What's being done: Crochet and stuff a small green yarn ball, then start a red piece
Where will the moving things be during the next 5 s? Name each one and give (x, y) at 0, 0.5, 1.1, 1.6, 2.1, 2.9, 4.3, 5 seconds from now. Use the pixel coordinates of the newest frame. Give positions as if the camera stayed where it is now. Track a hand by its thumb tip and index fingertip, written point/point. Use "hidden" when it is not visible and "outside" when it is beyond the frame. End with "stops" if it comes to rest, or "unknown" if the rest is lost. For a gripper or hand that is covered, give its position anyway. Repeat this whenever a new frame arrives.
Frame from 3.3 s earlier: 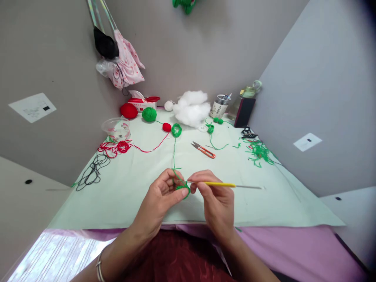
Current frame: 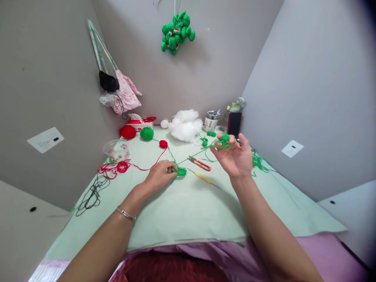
small green crocheted piece: (224, 140) (222, 160) (202, 151) (189, 156) (177, 158) (184, 162) (183, 162) (179, 167)
coil of green yarn: (179, 172) (183, 174) (148, 157) stops
left hand: (178, 175)/(179, 175) (189, 164)/(187, 160) (139, 132)/(136, 129) (189, 158)/(187, 157) (176, 154)/(175, 151) (181, 160)/(181, 155) (182, 163)/(180, 165) (175, 168)/(174, 165)
right hand: (236, 133)/(231, 144) (231, 149)/(229, 165) (204, 156)/(207, 151) (191, 162)/(185, 155) (192, 163)/(187, 160) (180, 167)/(182, 167) (183, 162)/(183, 164) (175, 130)/(175, 124)

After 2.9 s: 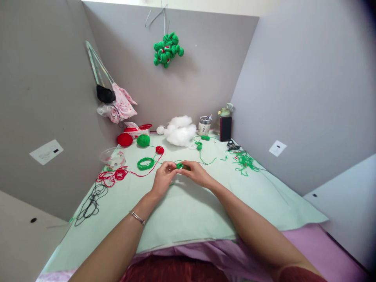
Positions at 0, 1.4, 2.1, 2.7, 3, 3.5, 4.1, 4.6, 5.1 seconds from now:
small green crocheted piece: (180, 166) (179, 167) (175, 171) (177, 178) stops
tuft of white stuffing: hidden hidden hidden hidden hidden (175, 116) (197, 107) (181, 128) (161, 154)
left hand: (177, 165)/(177, 160) (178, 168)/(176, 170) (171, 173)/(170, 170) (176, 180)/(178, 176) (176, 169)/(177, 171) (166, 136)/(168, 132) (170, 120)/(168, 118) (177, 113)/(186, 117) (164, 141)/(167, 141)
right hand: (176, 171)/(178, 172) (178, 167)/(179, 169) (170, 136)/(170, 131) (172, 112)/(170, 112) (177, 114)/(179, 112) (179, 114)/(181, 114) (193, 105)/(195, 105) (180, 123)/(177, 123) (177, 169)/(173, 160)

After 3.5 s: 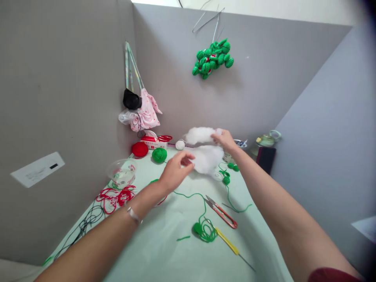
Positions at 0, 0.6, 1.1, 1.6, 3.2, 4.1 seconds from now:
small green crocheted piece: (197, 229) (197, 229) (197, 229) (197, 229) (202, 214) (209, 210)
tuft of white stuffing: (203, 135) (245, 135) (213, 156) (181, 188) hidden (198, 223)
left hand: (193, 165)/(196, 159) (196, 139)/(194, 135) (212, 136)/(222, 143) (189, 173)/(191, 170) unknown
right hand: (209, 133)/(210, 132) (241, 132)/(239, 131) (212, 149)/(208, 148) (202, 223)/(197, 203) (205, 225)/(208, 233) (205, 216)/(213, 225)

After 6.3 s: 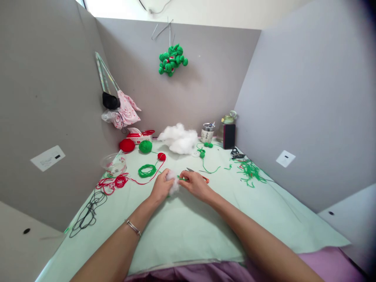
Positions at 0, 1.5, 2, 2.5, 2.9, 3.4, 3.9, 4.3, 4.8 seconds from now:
small green crocheted piece: (182, 178) hidden hidden (190, 174) (186, 175) (182, 177) hidden hidden hidden
tuft of white stuffing: (173, 183) (180, 189) (174, 188) (182, 185) (178, 189) (177, 189) (180, 189) (179, 189) (176, 193)
left hand: (177, 174)/(176, 170) (181, 178)/(182, 176) (176, 172)/(174, 168) (180, 172)/(180, 176) (177, 173)/(176, 169) (175, 172)/(173, 168) (180, 174)/(179, 174) (179, 175)/(179, 173) (176, 172)/(174, 167)
right hand: (180, 182)/(180, 184) (183, 183)/(185, 184) (178, 183)/(180, 184) (184, 177)/(187, 179) (180, 180)/(181, 184) (183, 170)/(187, 176) (182, 177)/(186, 182) (183, 179)/(187, 184) (178, 182)/(187, 186)

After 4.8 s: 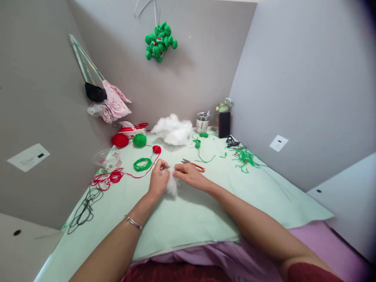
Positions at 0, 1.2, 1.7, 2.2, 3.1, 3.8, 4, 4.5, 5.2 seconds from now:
tuft of white stuffing: (172, 184) (175, 179) (173, 185) (176, 177) (173, 178) (178, 172) (177, 174) (164, 170) (172, 170)
left hand: (171, 164)/(169, 159) (173, 165)/(173, 166) (172, 165)/(171, 160) (174, 166)/(173, 164) (175, 170)/(168, 169) (175, 165)/(174, 168) (175, 166)/(175, 164) (167, 162)/(167, 159) (172, 165)/(171, 164)
right hand: (173, 173)/(182, 176) (177, 169)/(181, 172) (173, 174)/(178, 176) (179, 168)/(181, 173) (178, 160)/(180, 161) (182, 171)/(180, 172) (181, 170)/(181, 172) (174, 167)/(177, 173) (176, 171)/(178, 174)

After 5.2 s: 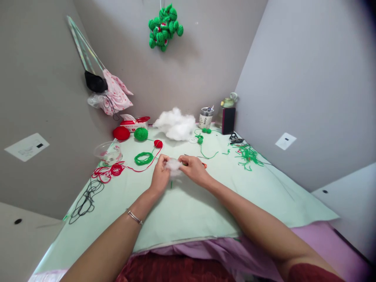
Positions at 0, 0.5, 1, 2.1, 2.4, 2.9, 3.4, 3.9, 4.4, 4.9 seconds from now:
small green crocheted piece: (182, 162) (187, 162) hidden (173, 160) (173, 160) (177, 160) (176, 162) (175, 165) (179, 162) (178, 163)
tuft of white stuffing: (173, 165) (177, 169) (174, 167) (172, 168) (173, 169) (177, 172) (173, 174) stops
left hand: (174, 159)/(172, 159) (177, 160)/(175, 162) (174, 159)/(173, 157) (171, 158)/(171, 155) (172, 158)/(172, 159) (179, 161)/(172, 163) (177, 160)/(172, 162) (177, 161)/(172, 164) (180, 164)/(173, 164) (178, 161)/(175, 164)

